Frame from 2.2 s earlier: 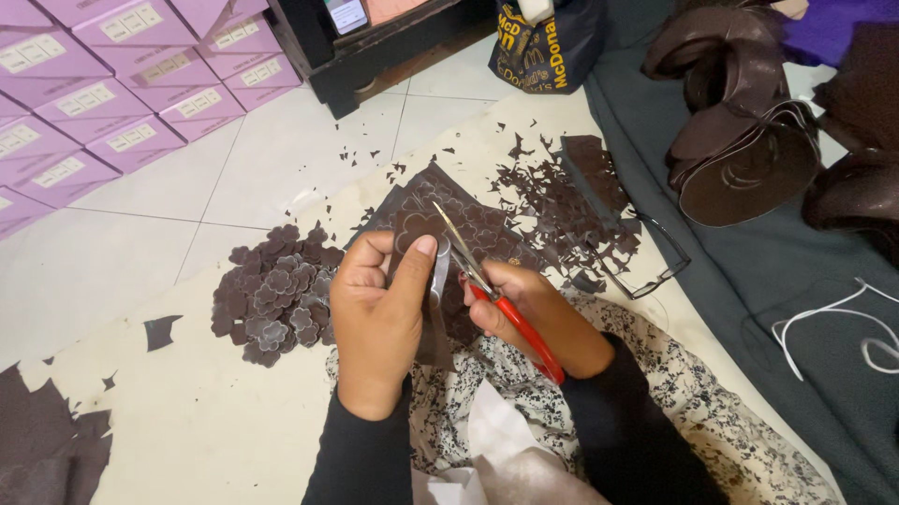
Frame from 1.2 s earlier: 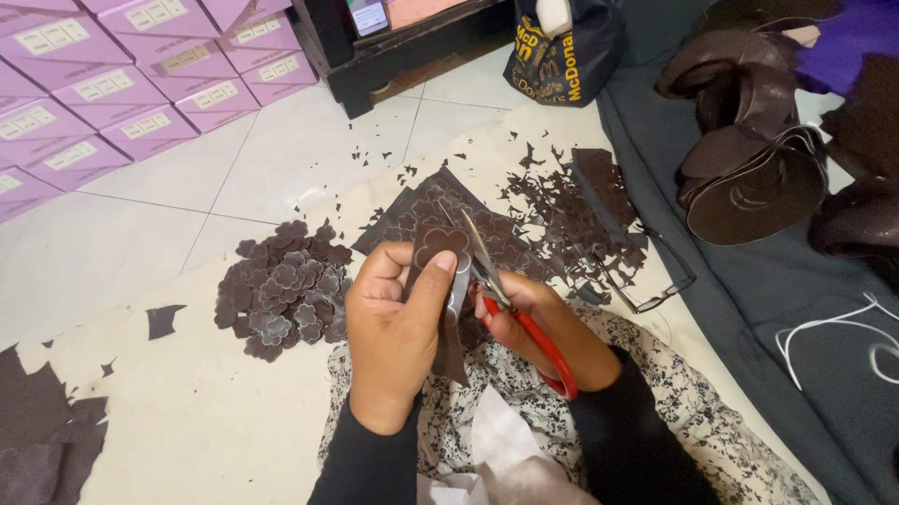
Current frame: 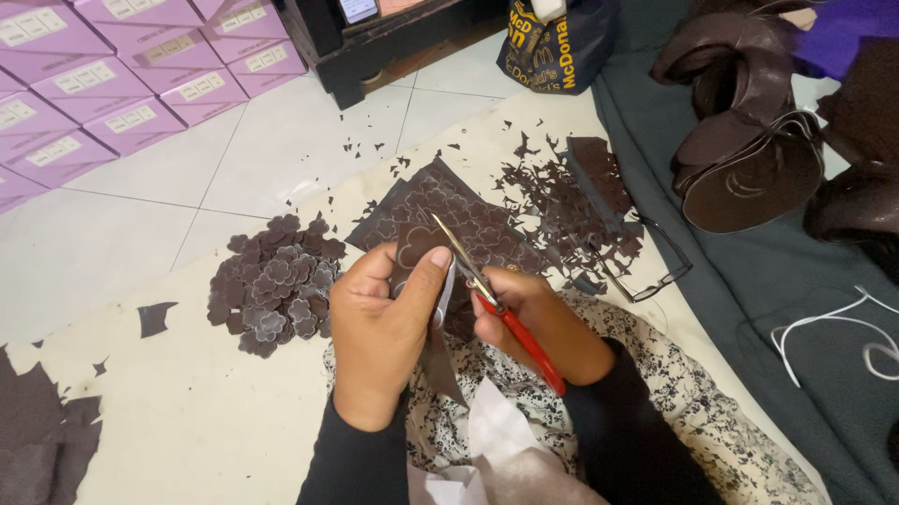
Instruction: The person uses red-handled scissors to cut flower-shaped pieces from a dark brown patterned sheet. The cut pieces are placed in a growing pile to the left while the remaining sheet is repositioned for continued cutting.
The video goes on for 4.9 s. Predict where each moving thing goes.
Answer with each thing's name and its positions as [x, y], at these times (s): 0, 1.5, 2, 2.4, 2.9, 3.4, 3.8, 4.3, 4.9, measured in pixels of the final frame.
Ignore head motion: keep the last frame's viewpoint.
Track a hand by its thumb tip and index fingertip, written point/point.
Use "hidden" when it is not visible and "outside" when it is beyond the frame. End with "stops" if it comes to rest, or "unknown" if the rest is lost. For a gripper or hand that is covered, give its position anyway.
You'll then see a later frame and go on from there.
red-handled scissors: [490, 299] [482, 294] [479, 292] [479, 295] [487, 289] [476, 284] stops
dark brown flower-patterned strip: [434, 309] [463, 345] [468, 349] [446, 323] [426, 308] [413, 222] [386, 245] [352, 268] [352, 264]
left hand: [438, 257]/[445, 254] [429, 245]/[436, 247] [434, 240]/[445, 246] [420, 241]/[424, 247] [420, 235]/[422, 232] [406, 246]/[464, 230] [417, 226]/[412, 226] [417, 228]/[409, 239] [414, 229]/[407, 230]
right hand: [478, 320]/[490, 323] [459, 301]/[447, 286] [456, 294]/[441, 283] [453, 302]/[474, 314] [462, 298]/[489, 307] [453, 290]/[475, 297] [458, 287]/[455, 296] [450, 294]/[436, 285] [453, 291]/[462, 307]

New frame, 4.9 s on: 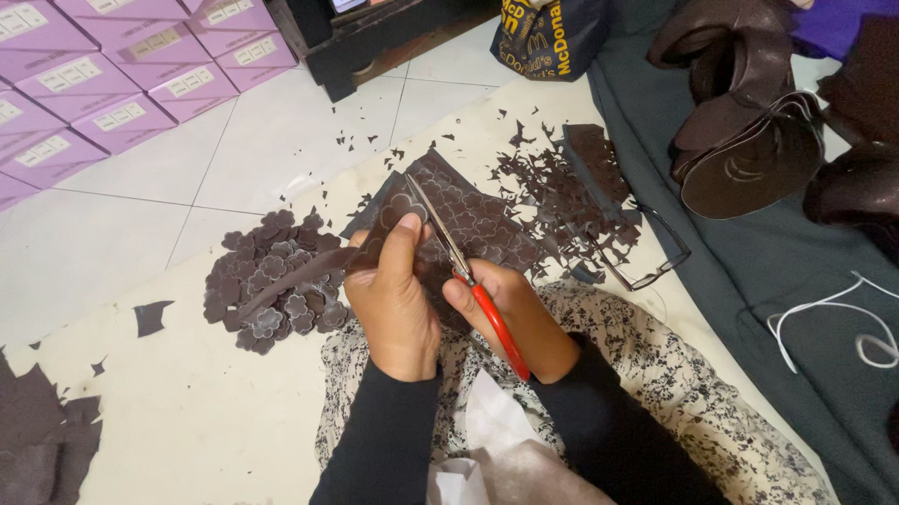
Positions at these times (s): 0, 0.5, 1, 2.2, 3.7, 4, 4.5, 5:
dark brown flower-patterned strip: [344, 258] [345, 241] [340, 217] [329, 224] [340, 239] [345, 235] [343, 222] [338, 212]
left hand: [406, 221]/[400, 222] [403, 214]/[396, 206] [398, 218]/[398, 211] [404, 231]/[391, 222] [409, 222]/[417, 229] [413, 224]/[417, 218] [408, 221]/[404, 214] [395, 220]/[379, 203]
right hand: [448, 283]/[458, 299] [448, 275]/[467, 298] [446, 303]/[459, 304] [450, 306]/[458, 312] [451, 283]/[432, 271] [458, 285]/[440, 274] [455, 294]/[457, 304] [448, 287]/[458, 309]

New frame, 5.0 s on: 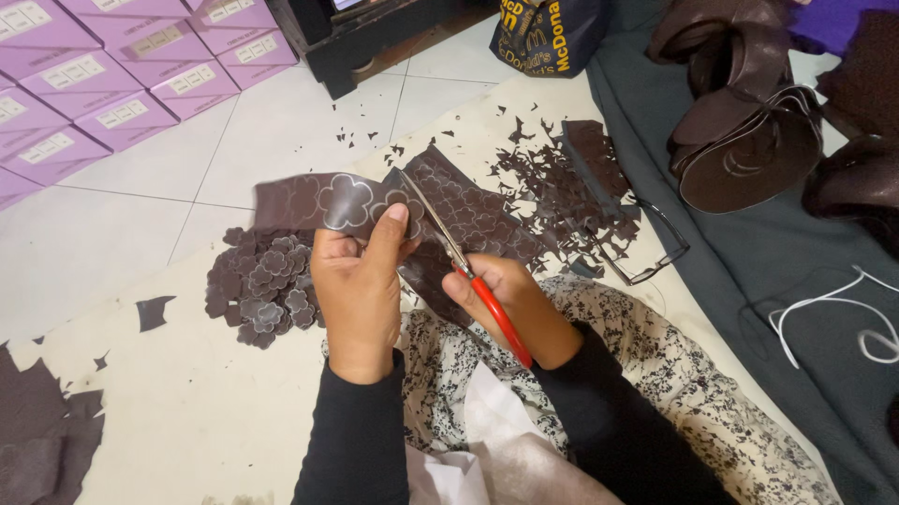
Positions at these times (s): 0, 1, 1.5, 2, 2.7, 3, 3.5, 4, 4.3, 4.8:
dark brown flower-patterned strip: [337, 203] [353, 165] [361, 168] [378, 173] [382, 179] [383, 194] [373, 187] [342, 150] [360, 171] [426, 161]
left hand: [394, 211]/[378, 194] [399, 207]/[403, 193] [411, 218]/[415, 203] [408, 228]/[416, 201] [412, 225]/[408, 185] [429, 224]/[415, 191] [415, 222]/[406, 186] [400, 226]/[406, 182] [391, 226]/[390, 173] [423, 220]/[424, 210]
right hand: [446, 278]/[457, 301] [450, 278]/[467, 302] [452, 281]/[466, 302] [454, 295]/[469, 305] [455, 287]/[468, 303] [461, 275]/[466, 295] [454, 277]/[475, 299] [452, 284]/[464, 303] [448, 289]/[464, 307] [461, 267]/[451, 283]

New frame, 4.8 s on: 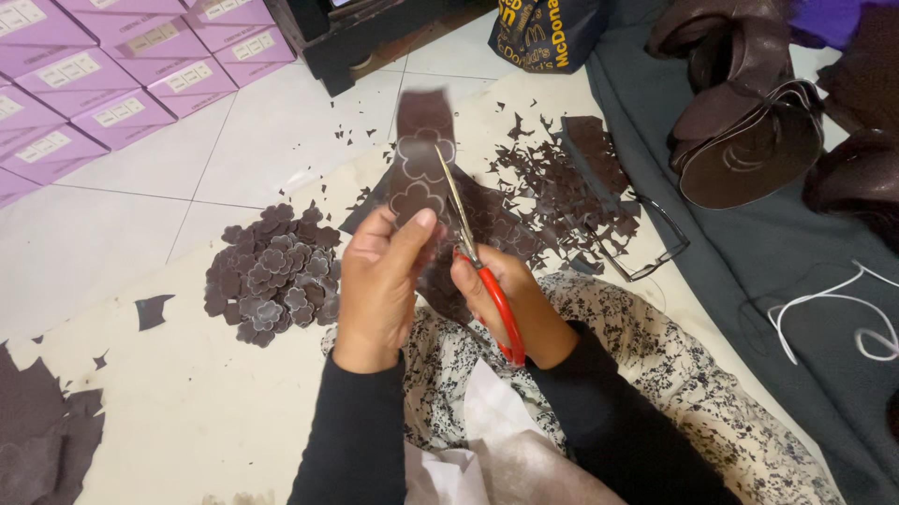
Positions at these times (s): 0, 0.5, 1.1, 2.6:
red-handled scissors: [478, 265] [472, 261] [456, 220] [483, 239]
dark brown flower-patterned strip: [424, 157] [421, 169] [399, 127] [403, 183]
left hand: [422, 216]/[423, 207] [425, 203]/[426, 207] [402, 160]/[406, 170] [384, 195]/[399, 196]
right hand: [460, 264]/[450, 280] [450, 269]/[454, 283] [435, 219]/[450, 255] [458, 257]/[488, 268]

